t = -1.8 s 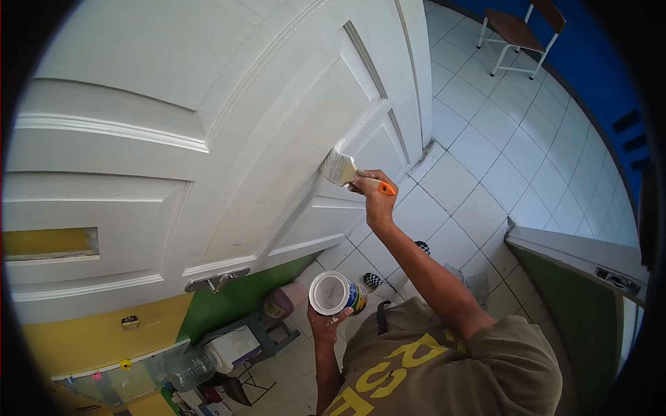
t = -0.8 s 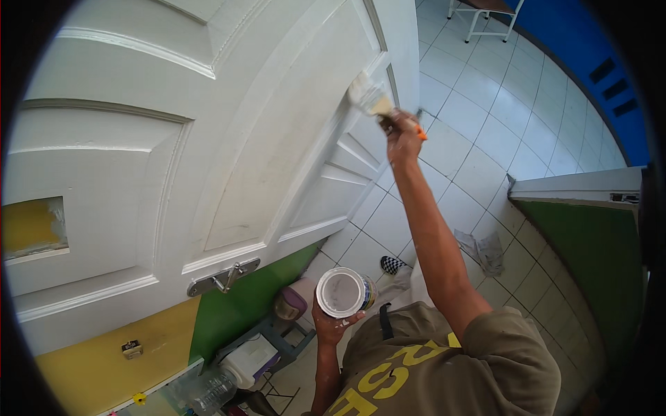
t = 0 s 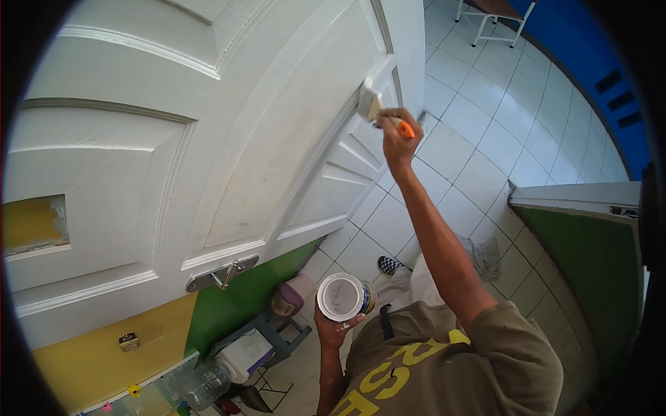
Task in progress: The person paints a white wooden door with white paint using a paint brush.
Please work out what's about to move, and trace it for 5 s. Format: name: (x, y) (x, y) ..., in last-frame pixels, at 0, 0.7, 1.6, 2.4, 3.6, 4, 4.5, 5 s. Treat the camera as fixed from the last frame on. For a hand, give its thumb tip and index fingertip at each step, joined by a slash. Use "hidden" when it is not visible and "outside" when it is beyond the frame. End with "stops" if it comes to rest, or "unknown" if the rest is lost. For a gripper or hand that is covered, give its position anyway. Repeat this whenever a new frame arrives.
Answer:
paint brush with orange-tipped handle: (379, 112) (340, 164) (303, 227) (336, 165) (345, 151) (405, 269) (443, 289) (439, 284)
small can of white paint: (343, 297) (349, 296) (315, 331) (322, 326) (358, 340) (367, 291) (391, 262) (391, 261)
left hand: (363, 315)/(335, 293) (371, 312)/(341, 291) (337, 345)/(309, 329) (346, 341)/(313, 320) (384, 341)/(346, 338) (400, 299)/(346, 285) (422, 275)/(362, 254) (426, 274)/(358, 248)
right hand: (381, 119)/(379, 116) (347, 163)/(348, 161) (314, 229)/(315, 224) (339, 168)/(338, 166) (352, 158)/(349, 156) (418, 268)/(417, 259) (462, 289)/(456, 289) (468, 289)/(459, 293)

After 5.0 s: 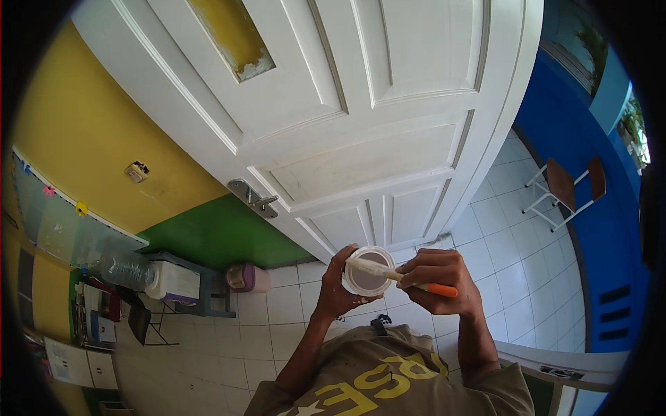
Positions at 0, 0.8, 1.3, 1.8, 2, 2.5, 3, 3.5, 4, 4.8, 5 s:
paint brush with orange-tipped handle: (396, 277) (387, 271) (402, 257) (411, 269) (414, 269) (406, 274) (402, 281) (407, 283) (438, 267) (420, 266) (415, 265)
small can of white paint: (367, 271) (374, 255) (385, 252) (396, 258) (400, 265) (392, 274) (387, 274) (385, 284) (389, 274) (379, 260) (373, 253)
left hand: (381, 298)/(356, 248) (389, 281)/(368, 229) (394, 276)/(380, 226) (398, 283)/(390, 234) (398, 290)/(395, 242) (390, 301)/(392, 252) (387, 304)/(390, 254) (382, 313)/(392, 265) (391, 301)/(390, 252) (385, 288)/(378, 239) (380, 281)/(372, 234)
right hand: (409, 295)/(404, 288) (392, 270)/(382, 261) (406, 267)/(397, 256) (418, 276)/(404, 266) (419, 278)/(406, 268) (414, 280)/(401, 276) (410, 287)/(399, 281) (413, 288)/(404, 284) (436, 277)/(437, 266) (432, 268)/(434, 263) (427, 266)/(427, 262)

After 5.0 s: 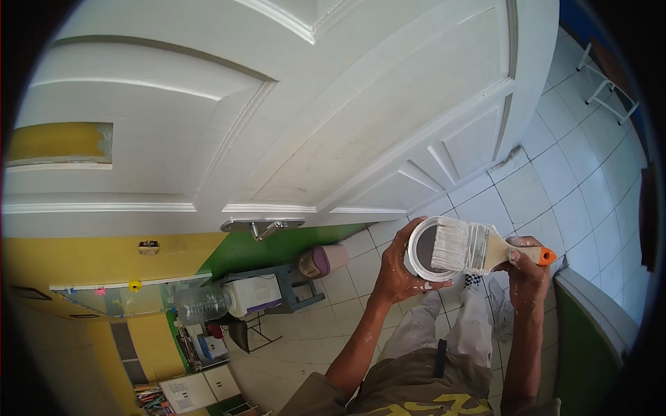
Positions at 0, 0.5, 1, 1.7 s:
paint brush with orange-tipped handle: (494, 251) (442, 247) (415, 224) (312, 199)
small can of white paint: (433, 249) (373, 248) (354, 269) (388, 312)
left hand: (449, 286)/(426, 219) (383, 282)/(362, 222) (369, 298)/(340, 250) (398, 336)/(378, 295)
right hand: (511, 253)/(510, 241) (466, 251)/(466, 237) (436, 247)/(439, 228) (330, 217)/(322, 210)

